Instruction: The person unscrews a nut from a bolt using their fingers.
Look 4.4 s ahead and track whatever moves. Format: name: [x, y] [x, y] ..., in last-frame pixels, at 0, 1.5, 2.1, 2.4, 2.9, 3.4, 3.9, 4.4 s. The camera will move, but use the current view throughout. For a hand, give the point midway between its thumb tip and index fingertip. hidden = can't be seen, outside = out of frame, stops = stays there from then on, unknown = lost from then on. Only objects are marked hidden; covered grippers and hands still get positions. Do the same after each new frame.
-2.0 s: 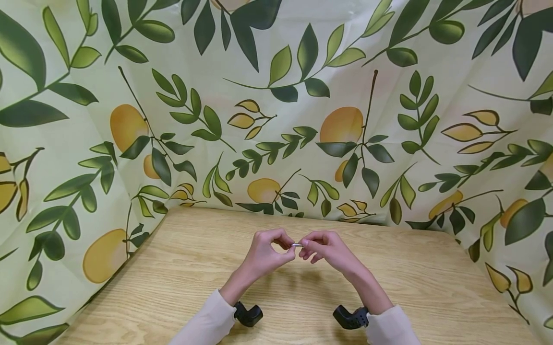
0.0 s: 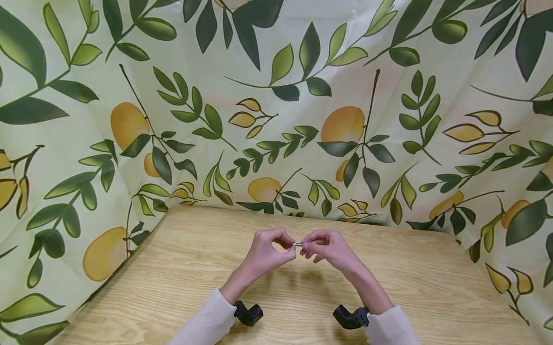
silver metal bolt: [297, 244] [299, 244] [298, 244] [299, 245] [284, 241] [268, 241] stops
small silver nut: [303, 245] [307, 243] [308, 240] [311, 239] [309, 240] [307, 244] [297, 250] [292, 240]
left hand: [296, 250] [297, 250] [296, 250] [297, 250] [284, 244] [269, 243] stops
right hand: [306, 248] [307, 247] [312, 240] [313, 237] [311, 242] [309, 245] [300, 252] [294, 244]

